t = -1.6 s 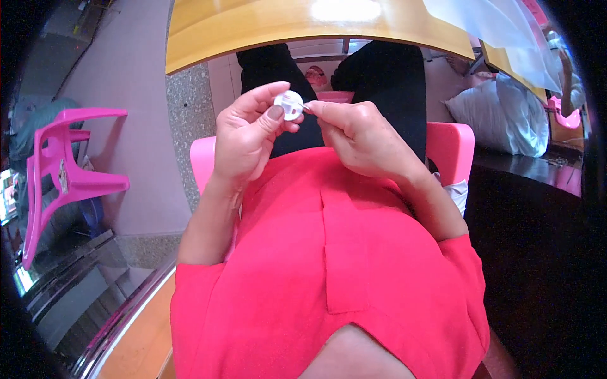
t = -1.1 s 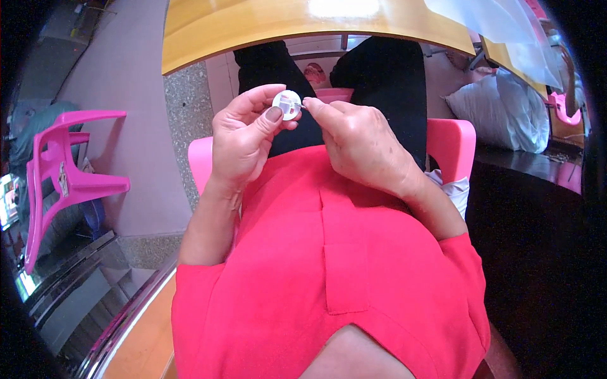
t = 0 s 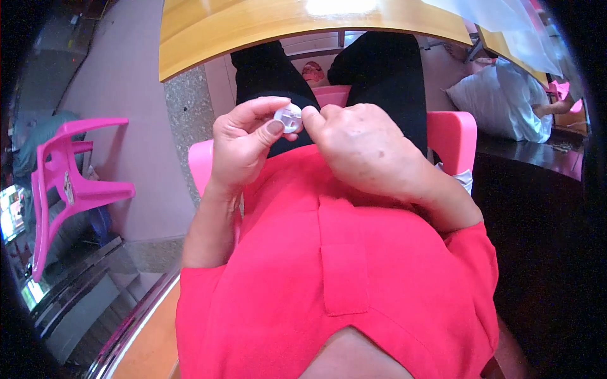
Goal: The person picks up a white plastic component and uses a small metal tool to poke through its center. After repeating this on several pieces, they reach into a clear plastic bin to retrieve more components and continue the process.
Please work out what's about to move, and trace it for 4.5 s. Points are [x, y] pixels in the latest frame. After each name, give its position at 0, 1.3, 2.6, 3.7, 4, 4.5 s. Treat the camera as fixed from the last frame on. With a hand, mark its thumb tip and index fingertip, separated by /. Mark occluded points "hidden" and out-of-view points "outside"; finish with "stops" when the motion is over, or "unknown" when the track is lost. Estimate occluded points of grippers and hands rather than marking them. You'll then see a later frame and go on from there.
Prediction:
small metal poking tool: [300, 116] [295, 109] [309, 114] [299, 127] [296, 122] [315, 101]
round white plastic component: [288, 118] [280, 108] [288, 109] [293, 123] [290, 115] [301, 119]
left hand: [279, 123]/[284, 102] [280, 119]/[276, 88] [286, 117]/[283, 94] [284, 117]/[297, 106] [281, 111]/[293, 99] [294, 111]/[304, 106]
right hand: [329, 138]/[320, 120] [314, 120]/[299, 121] [340, 133]/[330, 119] [326, 143]/[324, 132] [324, 142]/[321, 127] [331, 139]/[328, 128]

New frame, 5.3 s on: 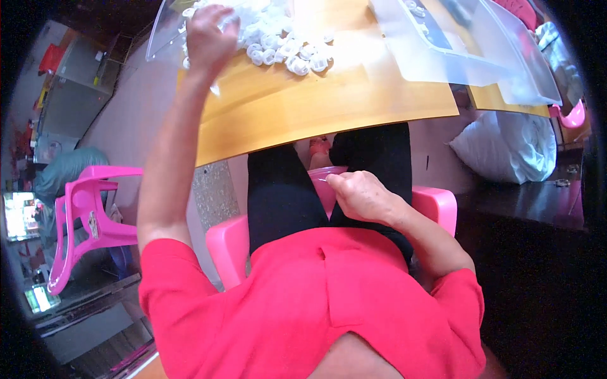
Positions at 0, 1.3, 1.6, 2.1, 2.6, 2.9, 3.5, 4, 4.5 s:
small metal poking tool: [324, 180] [306, 192] [302, 223] [291, 224] [289, 230] [288, 226] [291, 220] [293, 217] [293, 222]
round white plastic component: hidden [293, 205] [280, 229] [272, 229] [273, 229] [274, 227] [277, 223] [280, 222] [283, 226]
left hand: [230, 18]/[226, 8] [290, 211]/[288, 195] [279, 244]/[270, 214] [263, 234]/[264, 213] [260, 234]/[267, 212] [263, 232]/[269, 211] [267, 228]/[271, 208] [270, 227]/[274, 206] [276, 232]/[279, 212]
right hand: [342, 192]/[341, 189] [302, 206]/[298, 207] [292, 231]/[287, 233] [303, 238]/[295, 224] [306, 243]/[292, 224] [309, 235]/[291, 220] [302, 233]/[291, 222] [309, 231]/[300, 215] [314, 237]/[305, 222]

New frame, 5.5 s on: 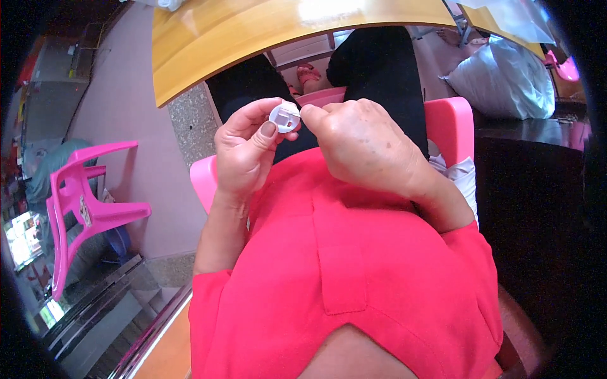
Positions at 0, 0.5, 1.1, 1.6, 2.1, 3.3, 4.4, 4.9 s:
small metal poking tool: [297, 115] [298, 117] [298, 118] [294, 109] [292, 112] [398, 143] [299, 122] [300, 124]
round white plastic component: [285, 117] [288, 118] [287, 120] [274, 109] [275, 109] [293, 131] [291, 119] [293, 120]
left hand: [272, 125]/[279, 100] [282, 129]/[284, 107] [280, 129]/[283, 106] [263, 119]/[263, 88] [270, 121]/[267, 92] [298, 130]/[300, 116] [278, 119]/[288, 105] [282, 117]/[292, 106]
right hand: [332, 134]/[323, 125] [319, 126]/[315, 130] [323, 133]/[317, 132] [314, 124]/[313, 125] [307, 122]/[299, 125] [327, 148]/[326, 134] [329, 136]/[319, 118] [327, 134]/[323, 120]

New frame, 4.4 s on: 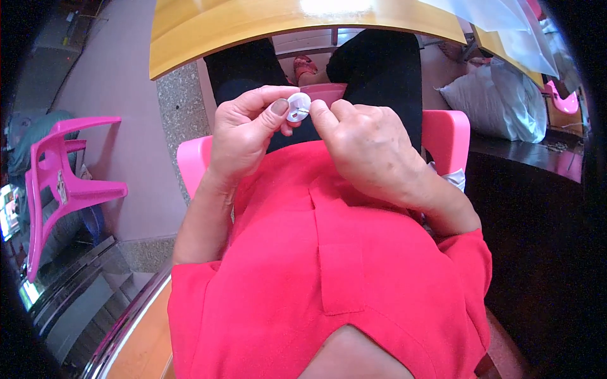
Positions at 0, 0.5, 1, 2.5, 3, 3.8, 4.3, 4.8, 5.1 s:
small metal poking tool: [305, 111] [305, 114] [416, 118] [333, 62] [350, 38] [355, 53] [336, 34] [307, 61] [307, 26]
round white plastic component: [298, 107] [299, 108] [307, 117] hidden hidden hidden hidden hidden hidden
round white plastic component: hidden hidden hidden outside [320, 42] [350, 82] [302, 69] [294, 63] [292, 47]
left hand: [285, 104]/[296, 91] [289, 104]/[300, 94] [298, 109]/[308, 102] outside [316, 35]/[316, 34] [338, 72]/[342, 75] [288, 70]/[298, 43] [278, 73]/[284, 48] [290, 63]/[285, 39]
right hand: [334, 130]/[327, 110] [333, 128]/[331, 113] [334, 130]/[339, 128] [338, 71]/[350, 91] [350, 50]/[342, 61] [360, 72]/[353, 67] [345, 57]/[333, 52] [327, 80]/[312, 56] [305, 48]/[300, 35]

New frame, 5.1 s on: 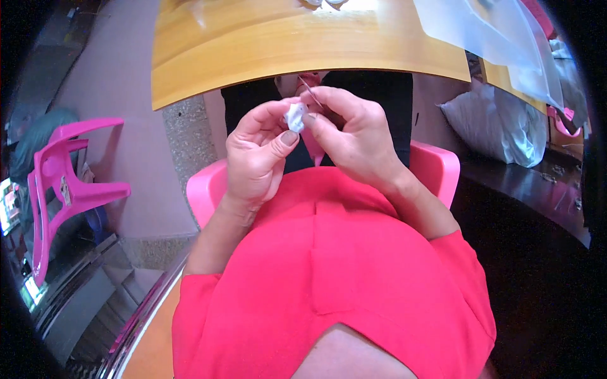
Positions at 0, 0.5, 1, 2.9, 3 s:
small metal poking tool: [312, 94] [331, 76] [302, 85] [294, 107] [295, 107]
round white plastic component: [296, 117] [294, 108] [290, 109] [283, 107] [283, 108]
left hand: [294, 135]/[289, 105] [283, 114]/[285, 95] [287, 118]/[288, 96] [275, 116]/[279, 92] [276, 117]/[280, 93]
right hand: [309, 119]/[304, 102] [320, 95]/[316, 83] [311, 103]/[303, 92] [321, 130]/[306, 103] [321, 131]/[306, 105]

